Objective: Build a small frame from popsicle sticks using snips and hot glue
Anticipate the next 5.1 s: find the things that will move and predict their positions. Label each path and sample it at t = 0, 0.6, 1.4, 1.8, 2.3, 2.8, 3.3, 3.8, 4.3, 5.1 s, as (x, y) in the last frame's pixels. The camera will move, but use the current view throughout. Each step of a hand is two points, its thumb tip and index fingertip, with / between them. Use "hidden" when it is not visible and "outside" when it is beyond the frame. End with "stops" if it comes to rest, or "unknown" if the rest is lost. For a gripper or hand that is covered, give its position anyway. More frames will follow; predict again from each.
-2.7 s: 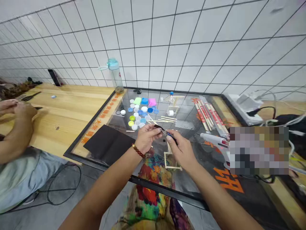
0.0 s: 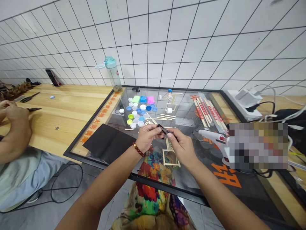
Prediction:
small black paper piece: (161, 128) (160, 127) (159, 127) (159, 127) (159, 127) (159, 127) (166, 128) (162, 137) (157, 126) (152, 123)
blue-handled snips: (168, 132) (167, 132) (168, 133) (167, 132) (168, 132) (178, 131) (178, 132) (171, 140) (171, 132) (166, 134)
left hand: (164, 128)/(162, 131) (162, 126)/(160, 128) (162, 127)/(160, 128) (161, 126)/(160, 127) (161, 127)/(161, 128) (161, 126)/(157, 126) (165, 128)/(162, 126) (166, 134)/(163, 131) (158, 126)/(156, 121) (157, 124)/(153, 125)
right hand: (168, 134)/(165, 131) (169, 134)/(165, 131) (169, 135)/(165, 131) (169, 133)/(164, 132) (170, 134)/(165, 133) (168, 133)/(171, 132) (169, 131)/(170, 134) (171, 139)/(167, 135) (170, 134)/(168, 134) (166, 137)/(166, 138)

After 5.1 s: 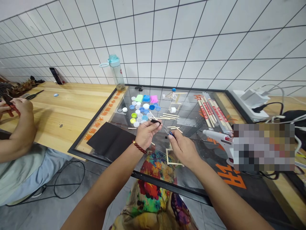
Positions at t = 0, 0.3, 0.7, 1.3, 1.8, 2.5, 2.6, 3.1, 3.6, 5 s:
small black paper piece: (156, 122) (160, 123) (161, 123) (162, 124) (164, 127) (164, 127) (164, 127) (167, 129) (167, 130) (160, 123)
left hand: (161, 123)/(157, 124) (165, 126)/(161, 125) (166, 127)/(161, 124) (167, 128)/(162, 126) (171, 131)/(164, 129) (170, 131)/(164, 129) (170, 131)/(164, 129) (169, 129)/(166, 131) (169, 130)/(166, 132) (162, 123)/(158, 125)
right hand: (170, 136)/(170, 137) (170, 136)/(171, 140) (170, 136)/(174, 142) (172, 135)/(175, 143) (171, 136)/(174, 142) (172, 136)/(176, 144) (172, 136)/(176, 144) (173, 136)/(175, 143) (172, 136)/(174, 143) (173, 135)/(171, 135)

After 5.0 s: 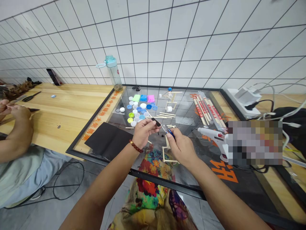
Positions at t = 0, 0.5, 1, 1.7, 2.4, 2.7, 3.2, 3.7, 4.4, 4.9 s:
small black paper piece: (156, 122) (158, 125) (158, 125) (159, 125) (157, 123) (156, 123) (149, 118) (151, 120) (153, 121) (159, 125)
blue-handled snips: (169, 132) (168, 131) (167, 132) (167, 131) (170, 130) (168, 131) (151, 153) (159, 169) stops
left hand: (158, 122)/(154, 124) (161, 124)/(157, 126) (161, 125)/(158, 127) (162, 125)/(158, 127) (159, 123)/(154, 126) (158, 123)/(154, 124) (152, 119)/(147, 120) (155, 121)/(152, 122) (156, 122)/(153, 123) (163, 127)/(159, 129)
right hand: (168, 133)/(168, 133) (167, 134)/(166, 137) (166, 135)/(166, 139) (167, 135)/(169, 141) (170, 133)/(169, 138) (168, 133)/(167, 136) (151, 161)/(148, 150) (155, 167)/(154, 150) (182, 145)/(180, 145) (172, 133)/(168, 128)

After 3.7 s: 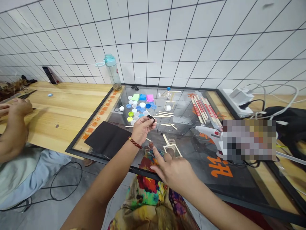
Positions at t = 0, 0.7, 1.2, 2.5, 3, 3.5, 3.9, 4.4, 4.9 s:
small black paper piece: (151, 118) (153, 119) (159, 123) (155, 120) (162, 126) (163, 127) stops
left hand: (155, 120)/(152, 120) (156, 121)/(152, 122) (163, 125)/(159, 127) (159, 122)/(154, 122) (167, 128)/(161, 125) (168, 129)/(163, 126) stops
right hand: (155, 164)/(154, 148) (181, 143)/(179, 143) (172, 131)/(167, 127) (173, 133)/(169, 129) (171, 134)/(167, 131) stops

